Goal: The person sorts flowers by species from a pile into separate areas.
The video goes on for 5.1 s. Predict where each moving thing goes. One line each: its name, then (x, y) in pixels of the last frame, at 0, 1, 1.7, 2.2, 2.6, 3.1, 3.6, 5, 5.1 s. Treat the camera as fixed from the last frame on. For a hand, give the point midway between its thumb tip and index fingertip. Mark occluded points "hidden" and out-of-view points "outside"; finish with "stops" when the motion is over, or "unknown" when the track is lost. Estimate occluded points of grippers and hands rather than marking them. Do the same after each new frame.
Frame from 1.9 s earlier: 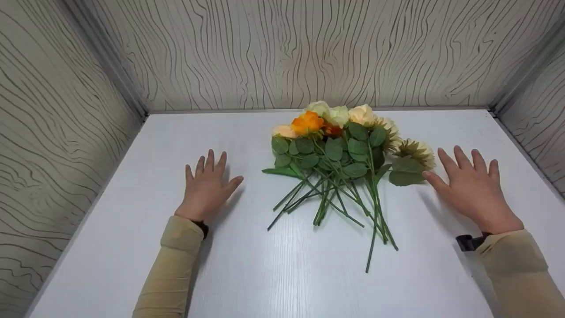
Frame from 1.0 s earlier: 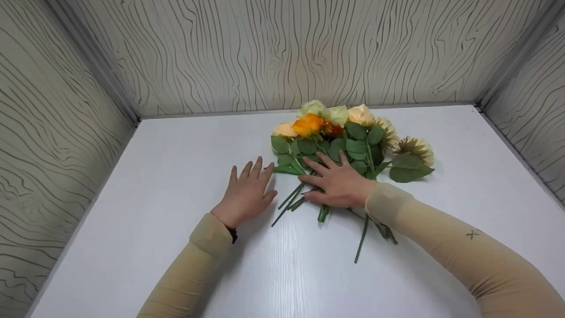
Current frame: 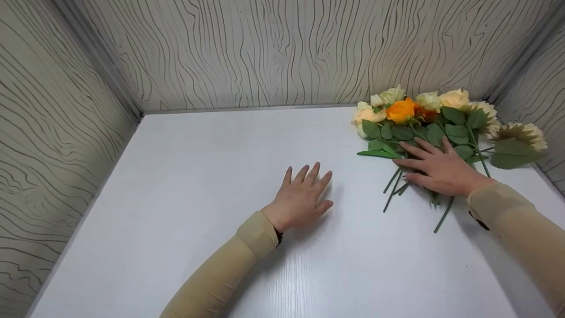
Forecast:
small peach rose: (463, 128) (462, 134) (426, 114) (311, 131) (307, 129) (306, 131) (278, 132) (181, 150) (181, 150)
cream sunflower: (477, 128) (458, 138) stops
pale green-white rose: (439, 124) (440, 144) stops
right hand: (405, 176) (498, 187) (441, 161) (335, 186) (328, 198) (326, 201) (333, 185) (391, 162) (414, 160)

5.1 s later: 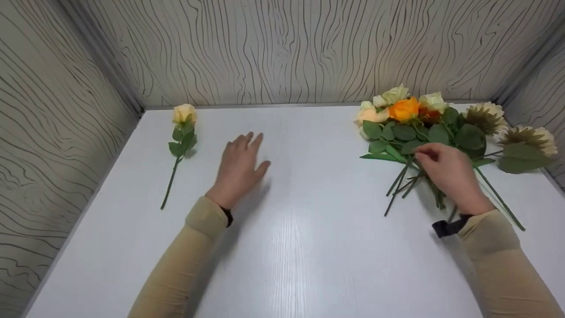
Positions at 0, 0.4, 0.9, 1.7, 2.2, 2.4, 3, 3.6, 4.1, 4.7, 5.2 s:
orange rose: (429, 141) (429, 141) (433, 147) (338, 132) (316, 137) (315, 135) (317, 135) (238, 128) (192, 141) (197, 138) (191, 146)
left hand: (270, 155) (321, 172) (315, 171) (335, 163) (325, 161) (324, 160) (326, 164) (244, 149) (187, 163) (207, 154) (316, 170)
right hand: (420, 162) (469, 180) (474, 180) (354, 176) (325, 200) (323, 203) (324, 202) (335, 183) unknown

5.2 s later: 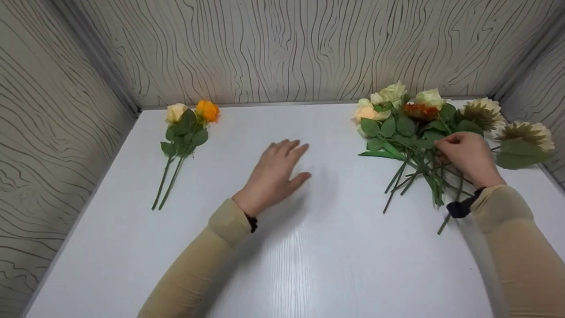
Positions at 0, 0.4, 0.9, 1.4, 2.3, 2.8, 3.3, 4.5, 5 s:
cream sunflower: (470, 129) (466, 132) (472, 122) (363, 128) (354, 132) (350, 134) (265, 135) (257, 137) (257, 137)
left hand: (314, 168) (373, 205) (367, 196) (355, 185) (352, 192) (346, 189) (273, 174) (308, 168) (395, 214)
right hand: (439, 153) (446, 162) (456, 143) (367, 147) (357, 153) (355, 153) (355, 152) (413, 146) (485, 168)

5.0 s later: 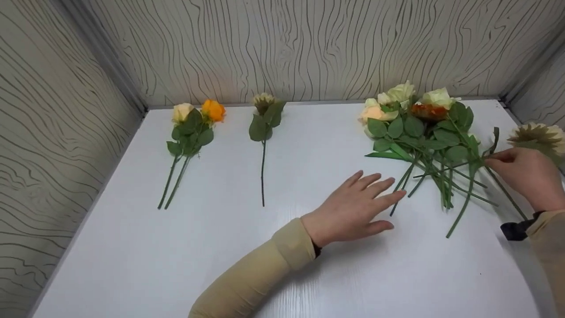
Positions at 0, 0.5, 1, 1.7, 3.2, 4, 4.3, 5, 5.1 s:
pale green-white rose: (466, 141) (476, 141) (445, 114) (332, 136) (283, 127) (184, 146) (186, 143) (183, 148) (183, 148)
left hand: (403, 216) (406, 221) (375, 179) (346, 158) (285, 150) (186, 164) (193, 154) (352, 186) (369, 194)
right hand: (496, 170) (504, 176) (453, 152) (345, 181) (339, 184) (343, 182) (348, 179) (442, 162) (444, 165)

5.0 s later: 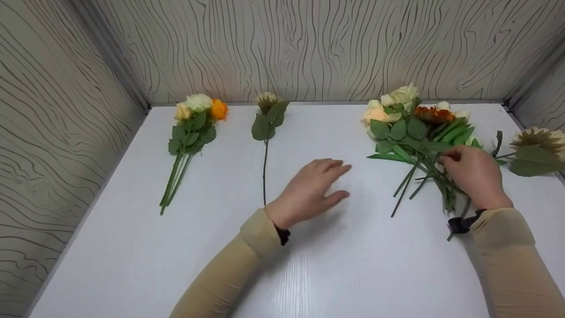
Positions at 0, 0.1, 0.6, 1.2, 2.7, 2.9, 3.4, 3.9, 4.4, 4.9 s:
large peach rose: (405, 141) (405, 141) (405, 141) (396, 134) (341, 129) (345, 129) (344, 129) (301, 124) (192, 129) (193, 139)
left hand: (354, 186) (371, 195) (382, 201) (367, 183) (349, 161) (351, 165) (350, 166) (304, 152) (195, 151) (187, 162)
right hand: (445, 164) (446, 168) (449, 169) (421, 161) (344, 199) (344, 199) (343, 199) (345, 192) (348, 190) (349, 190)

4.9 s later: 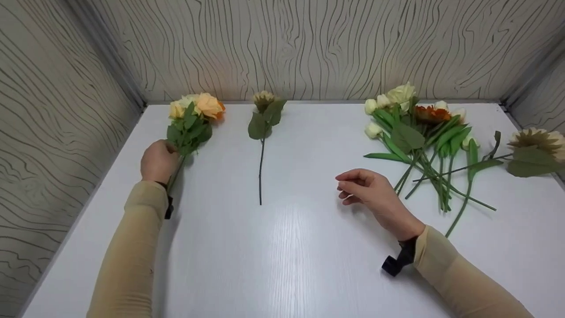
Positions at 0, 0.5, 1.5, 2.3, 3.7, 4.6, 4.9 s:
large cream sunflower: (511, 155) (511, 155) (506, 158) (515, 143) (373, 140) (338, 133) (287, 128)
left hand: (182, 161) (185, 149) (398, 223) (399, 217) (366, 194) (331, 182) (285, 170)
right hand: (345, 189) (359, 180) (494, 166) (506, 149) (371, 154) stops

